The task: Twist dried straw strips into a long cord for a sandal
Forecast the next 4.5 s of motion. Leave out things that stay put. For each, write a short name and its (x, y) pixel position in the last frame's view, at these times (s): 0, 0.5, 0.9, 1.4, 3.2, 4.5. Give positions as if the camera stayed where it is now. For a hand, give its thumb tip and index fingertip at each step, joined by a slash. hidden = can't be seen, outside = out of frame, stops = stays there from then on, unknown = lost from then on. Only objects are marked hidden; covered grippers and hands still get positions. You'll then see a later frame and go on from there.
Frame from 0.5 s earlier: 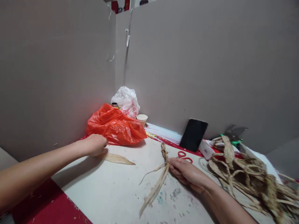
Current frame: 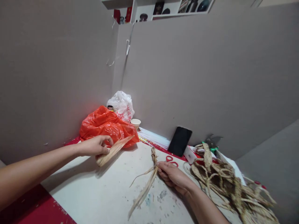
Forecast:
flat dried straw strip: (114, 151) (127, 144) (131, 160) (140, 175) (96, 145) (96, 145)
left hand: (108, 154)/(113, 150) (131, 152)/(131, 152) (151, 152)/(147, 149) (155, 160)/(153, 151) (127, 147)/(126, 147) (157, 160)/(155, 159)
right hand: (155, 163)/(162, 171) (155, 163)/(161, 170) (157, 161)/(162, 169) (156, 159)/(156, 167) (153, 161)/(161, 169) (156, 160)/(155, 166)

